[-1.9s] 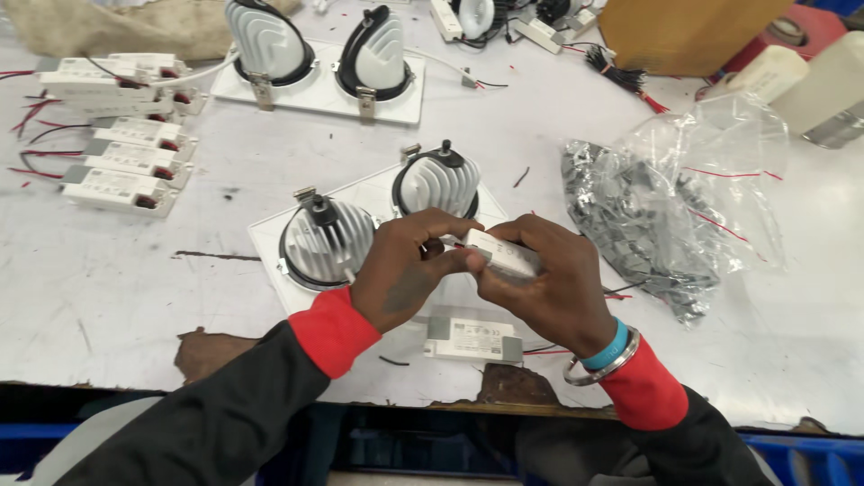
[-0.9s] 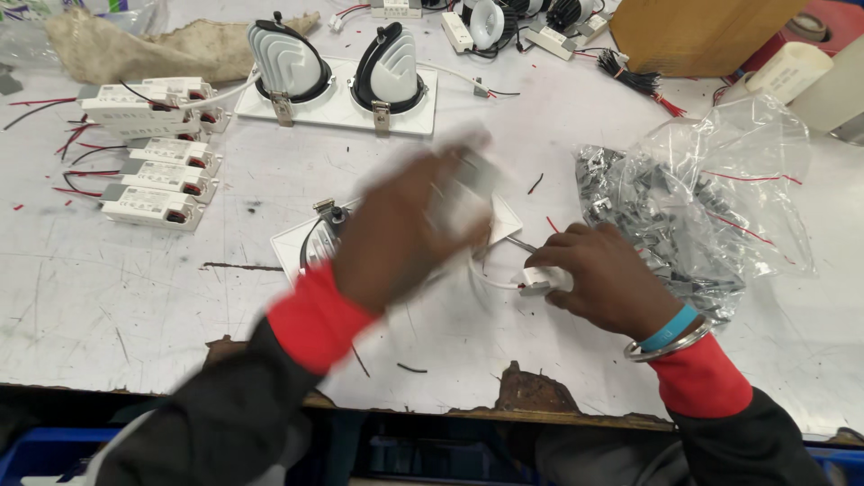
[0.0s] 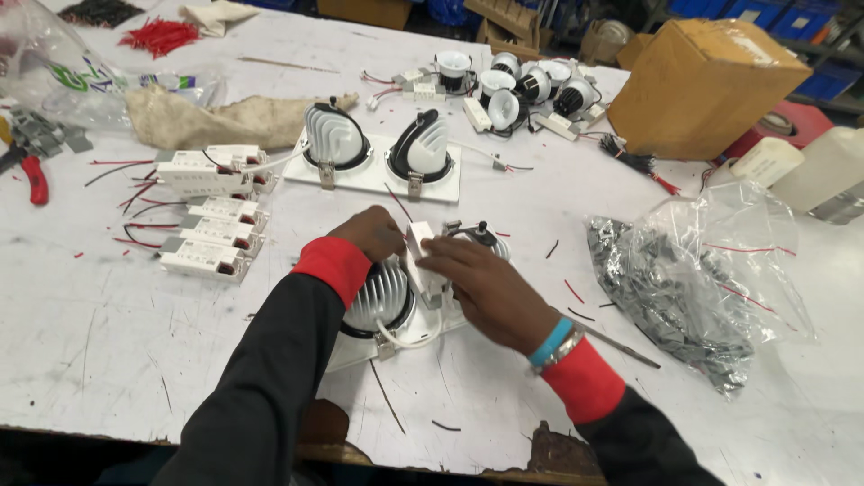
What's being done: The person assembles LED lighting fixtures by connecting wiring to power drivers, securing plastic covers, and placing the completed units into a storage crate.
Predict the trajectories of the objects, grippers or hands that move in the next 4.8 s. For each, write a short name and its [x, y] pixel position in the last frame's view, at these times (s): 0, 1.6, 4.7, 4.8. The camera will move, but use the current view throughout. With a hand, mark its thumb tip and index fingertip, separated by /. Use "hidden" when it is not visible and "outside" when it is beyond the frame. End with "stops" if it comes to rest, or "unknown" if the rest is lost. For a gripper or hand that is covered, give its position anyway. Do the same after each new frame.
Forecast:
white twin downlight fixture: [405, 290] [524, 308] outside outside
left hand: [403, 250]/[397, 243] [498, 300]/[506, 284] [673, 459]/[657, 443] [666, 436]/[651, 422]
right hand: [458, 284]/[421, 260] [534, 335]/[554, 294] outside outside

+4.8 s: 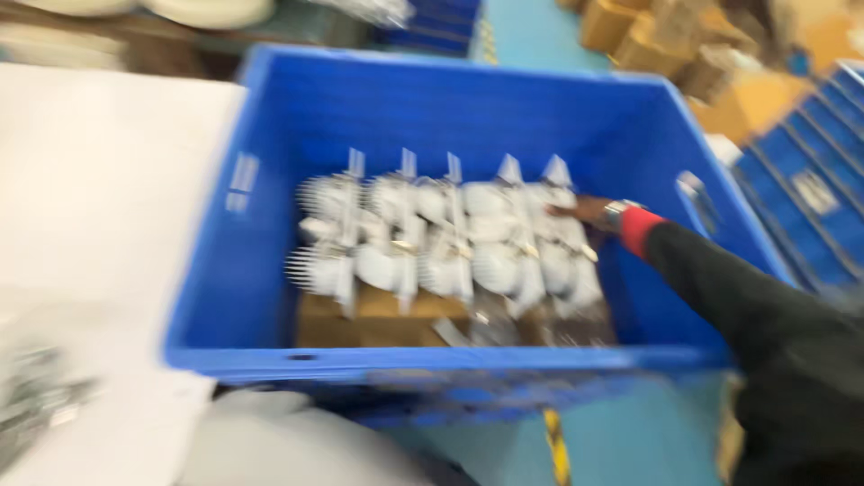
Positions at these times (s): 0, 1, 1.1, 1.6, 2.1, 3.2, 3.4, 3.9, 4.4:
right hand: [540, 209]/[549, 217] outside outside outside outside outside outside outside outside

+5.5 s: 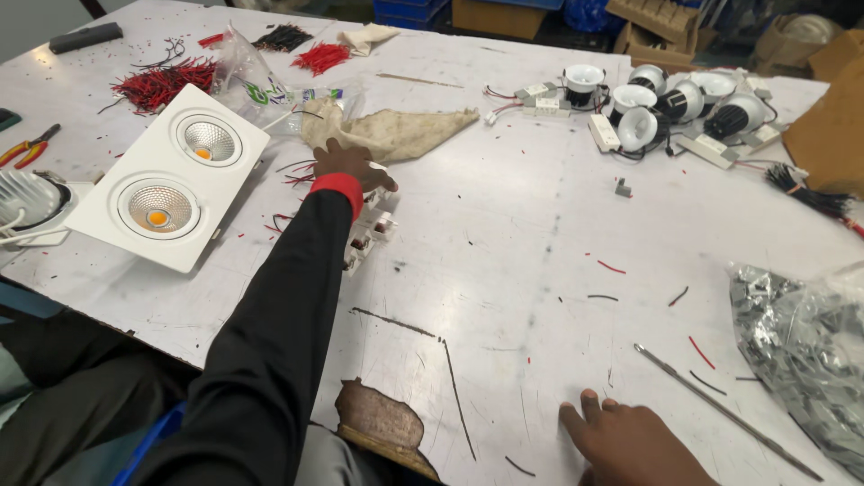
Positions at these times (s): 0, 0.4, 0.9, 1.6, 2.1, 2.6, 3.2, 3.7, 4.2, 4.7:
stack of white LED drivers: [365, 178] [473, 272] [618, 278] stops
stack of three white LED drivers: [362, 243] [362, 243] [362, 243] [362, 243] [362, 243] [362, 243] [362, 243] [431, 275] [512, 272] [512, 272]
white LED driver: hidden hidden [504, 396] [504, 396] [505, 308] [517, 282] [550, 279] stops
white LED driver: hidden [378, 217] [378, 217] [378, 217] [378, 217] [378, 217] [378, 217] [378, 217] [378, 217] [410, 238]
left hand: [394, 191]/[368, 161] [497, 248]/[475, 211] [534, 175]/[498, 173] [545, 336]/[546, 279] [501, 321]/[522, 319] [595, 360]/[572, 256] [509, 243]/[486, 192] [451, 266]/[435, 235] [422, 210]/[443, 184] [402, 239]/[415, 227]
right hand: [602, 471]/[575, 410] outside/[597, 436] outside/[590, 437] outside/[601, 446] outside/[602, 460] outside/[618, 472] outside/[594, 450] outside/[590, 451] outside/[593, 455] outside/[608, 479]

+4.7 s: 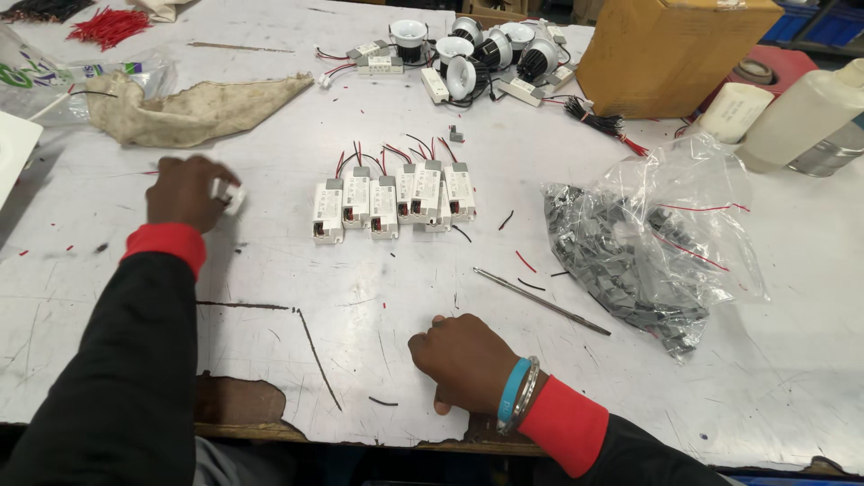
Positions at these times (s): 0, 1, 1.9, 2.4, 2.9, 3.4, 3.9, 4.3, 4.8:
white twin downlight fixture: hidden outside [81, 307] [182, 298] outside [252, 303] stops
white LED driver: [219, 194] [403, 208] [403, 208] [403, 208] [403, 208] [403, 208] [403, 208] [403, 208] [404, 271]
left hand: [225, 199]/[237, 183] [302, 134]/[321, 111] [33, 334]/[18, 293] [248, 298]/[208, 269] [113, 201]/[111, 189] [307, 271]/[303, 268] [282, 309]/[293, 304] [298, 297]/[306, 297] [316, 297]/[323, 302]
right hand: [446, 408]/[450, 374] [447, 409]/[438, 354] [469, 413]/[462, 364] [434, 401]/[415, 341] unknown

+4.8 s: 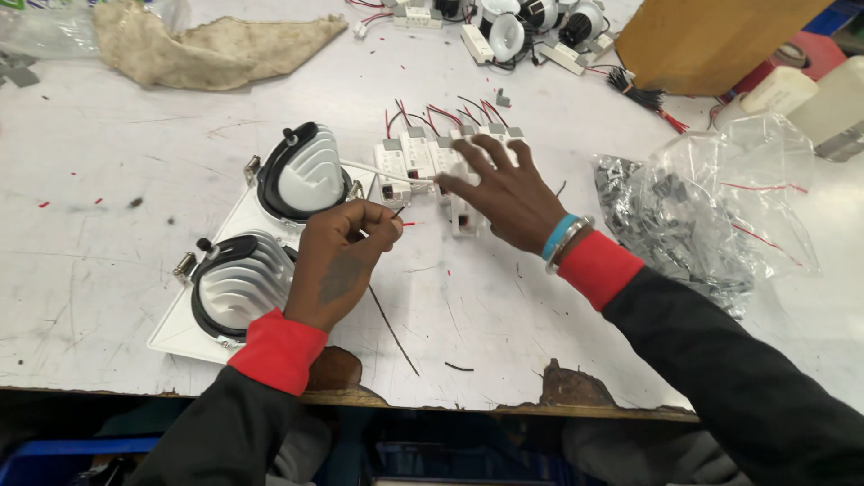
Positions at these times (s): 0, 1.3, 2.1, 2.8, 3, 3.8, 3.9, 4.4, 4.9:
white twin downlight fixture: [270, 243] [270, 243] [270, 243] [270, 243] [270, 243] [270, 243] [297, 229] [301, 223] [292, 223]
white LED driver: [463, 203] [485, 266] stops
thin metal rod tool: hidden [613, 151] [536, 190] [529, 190] [529, 191] [517, 199] stops
left hand: [396, 225]/[397, 230] [452, 256]/[449, 255] [453, 254]/[446, 253] [450, 257]/[443, 259] [450, 256]/[444, 258] [454, 246]/[445, 247] [455, 231]/[448, 230] [452, 244]/[443, 245] [452, 248]/[446, 250]
right hand: [494, 202]/[448, 177] [647, 139]/[616, 171] [605, 135]/[556, 208] [582, 137]/[548, 207] [584, 139]/[547, 209] [566, 150]/[533, 216] stops

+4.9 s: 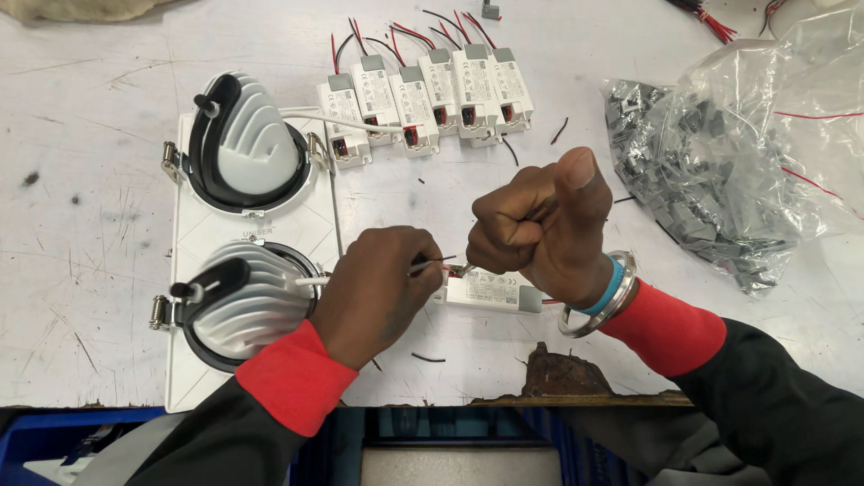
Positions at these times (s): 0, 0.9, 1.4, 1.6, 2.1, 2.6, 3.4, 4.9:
thin metal rod tool: [527, 224] [514, 226] [532, 209] [526, 210] [492, 209] [470, 209] [458, 205] [493, 250]
left hand: [439, 272]/[433, 272] [442, 276]/[437, 278] [434, 281]/[426, 284] [440, 276]/[432, 277] [457, 257]/[451, 244] [431, 251]/[420, 232] [404, 270]/[399, 250] [434, 294]/[437, 289]
right hand: [599, 147]/[547, 229] [593, 156]/[545, 230] [616, 133]/[552, 216] [611, 127]/[552, 213] [455, 126]/[442, 206] [477, 131]/[474, 194] [500, 114]/[478, 191] [550, 182]/[519, 243]

